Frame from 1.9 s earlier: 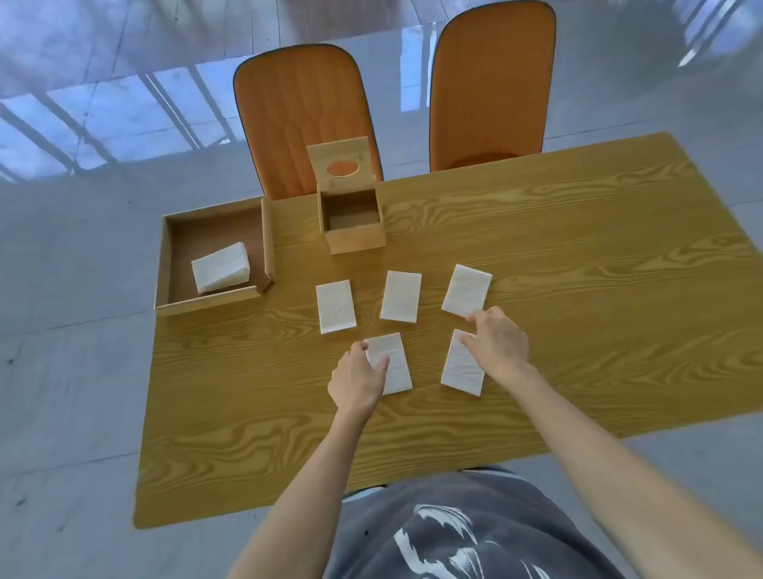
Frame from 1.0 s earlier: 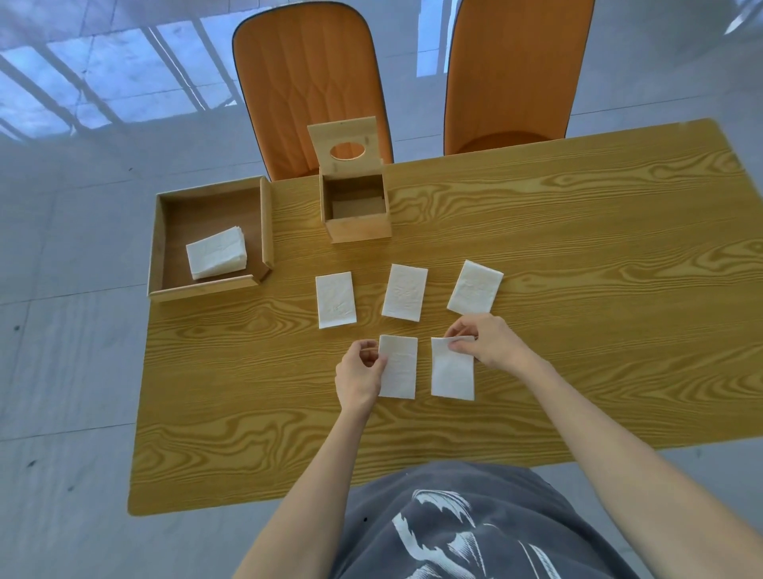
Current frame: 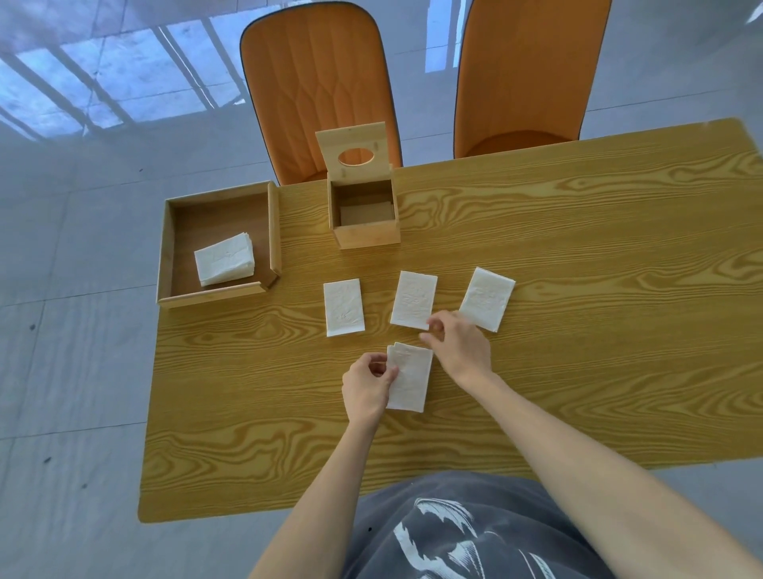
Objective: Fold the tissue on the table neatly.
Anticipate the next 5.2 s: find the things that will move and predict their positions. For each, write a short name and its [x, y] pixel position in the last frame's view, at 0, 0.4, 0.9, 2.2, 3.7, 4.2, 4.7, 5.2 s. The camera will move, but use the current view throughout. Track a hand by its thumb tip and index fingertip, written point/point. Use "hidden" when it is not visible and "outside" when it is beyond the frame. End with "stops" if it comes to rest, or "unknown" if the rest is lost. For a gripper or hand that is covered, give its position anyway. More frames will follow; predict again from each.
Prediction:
white folded tissue: [486, 298] [484, 297] [488, 304] [408, 375] [409, 402] hidden hidden hidden
white folded tissue: [414, 300] [414, 300] [414, 300] [414, 300] [411, 360] [412, 373] [407, 373] [406, 375]
right hand: [422, 334]/[430, 322] [480, 294]/[510, 275] [496, 297]/[510, 288] [405, 361]/[424, 338] [417, 353]/[414, 343] [415, 364]/[426, 356] [410, 363]/[425, 350] [355, 312]/[365, 289]

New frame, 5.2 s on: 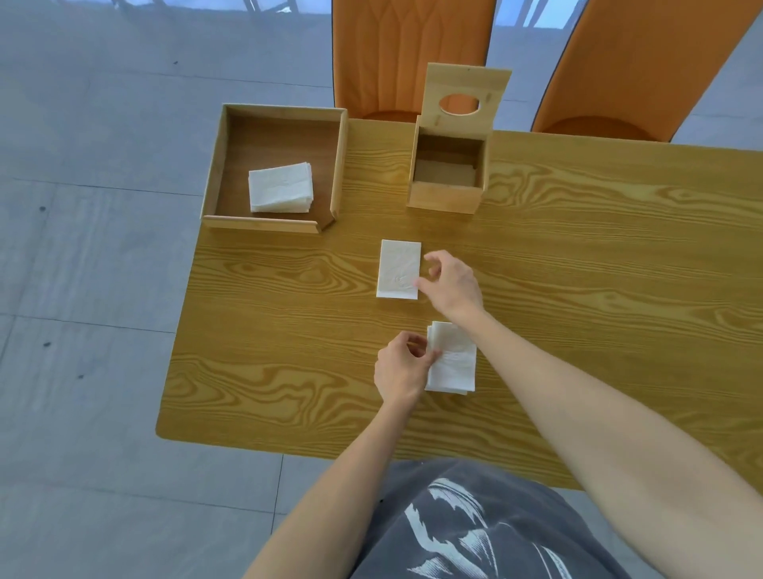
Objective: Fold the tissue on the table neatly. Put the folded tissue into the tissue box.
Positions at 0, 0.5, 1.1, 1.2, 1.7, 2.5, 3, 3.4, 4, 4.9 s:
white folded tissue: [399, 270] [397, 270] [464, 283] [469, 313] [453, 358] [441, 355] [438, 334] [450, 326] [454, 268] [452, 163]
left hand: [440, 346]/[425, 342] [440, 345]/[425, 343] [442, 347]/[426, 344] [441, 348]/[427, 344] [429, 343]/[428, 346] [433, 359]/[422, 352] [428, 349]/[427, 302] [430, 333]/[429, 326] [435, 257]/[436, 249] [432, 139]/[426, 139]
right hand: [414, 279]/[427, 257] [403, 266]/[417, 251] [476, 273]/[476, 269] [480, 302]/[478, 296] [467, 354]/[476, 347] [449, 364]/[463, 345] [457, 342]/[452, 326] [472, 335]/[474, 319] [480, 275]/[481, 260] [483, 151]/[485, 152]

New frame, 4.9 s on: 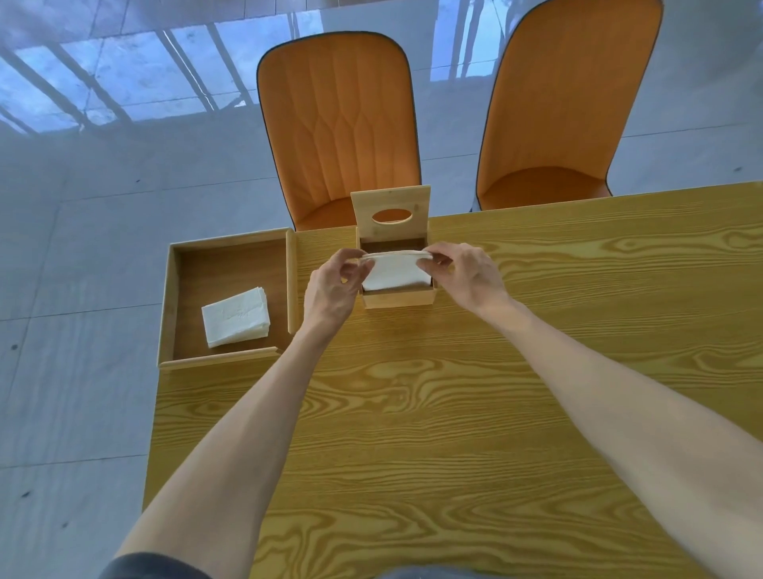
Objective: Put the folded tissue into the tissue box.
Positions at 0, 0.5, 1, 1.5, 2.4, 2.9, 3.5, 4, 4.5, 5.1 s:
stack of white tissues: [236, 318] [236, 318] [236, 318] [234, 317] [238, 319] [240, 321] [237, 303] [368, 256] [398, 260] [394, 267]
left hand: [370, 258]/[366, 254] [367, 250]/[358, 249] [288, 269]/[282, 271] [204, 304]/[178, 303] [222, 325]/[220, 318] [227, 339]/[222, 311] [220, 311]/[213, 300] [345, 266]/[335, 251] [372, 249]/[367, 248] [369, 246]/[360, 257]
right hand: [422, 257]/[427, 252] [419, 252]/[423, 244] [378, 246]/[382, 233] [241, 304]/[260, 291] [249, 322]/[262, 299] [262, 325]/[244, 291] [261, 300]/[263, 279] [390, 256]/[399, 240] [423, 259]/[433, 240] [410, 242]/[419, 249]

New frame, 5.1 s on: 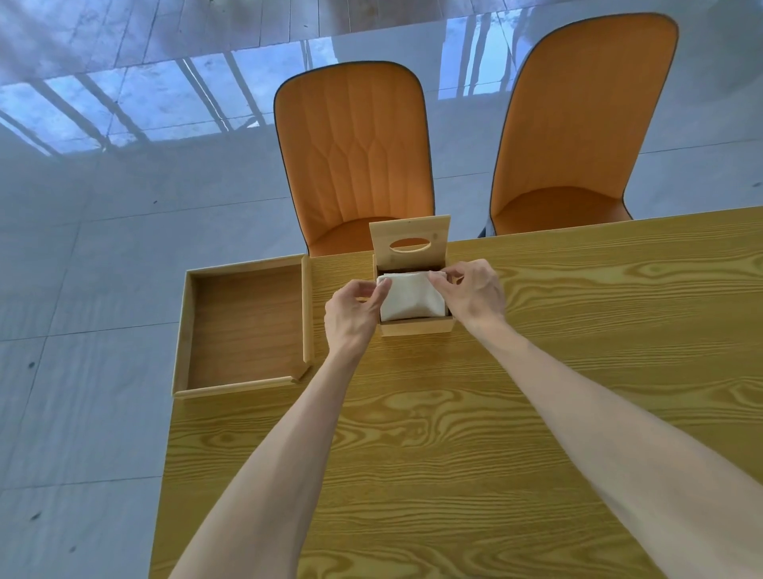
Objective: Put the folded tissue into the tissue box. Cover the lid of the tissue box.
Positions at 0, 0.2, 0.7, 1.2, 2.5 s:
wooden tissue box lid with oval hole: [410, 244] [410, 244] [410, 244] [411, 248] [413, 283]
left hand: [387, 276]/[377, 286] [384, 278]/[368, 280] [359, 220]/[372, 244] [370, 232]/[368, 248] [382, 319]/[373, 302]
right hand: [429, 271]/[438, 277] [435, 274]/[453, 262] [463, 207]/[446, 240] [451, 221]/[443, 243] [452, 305]/[456, 291]

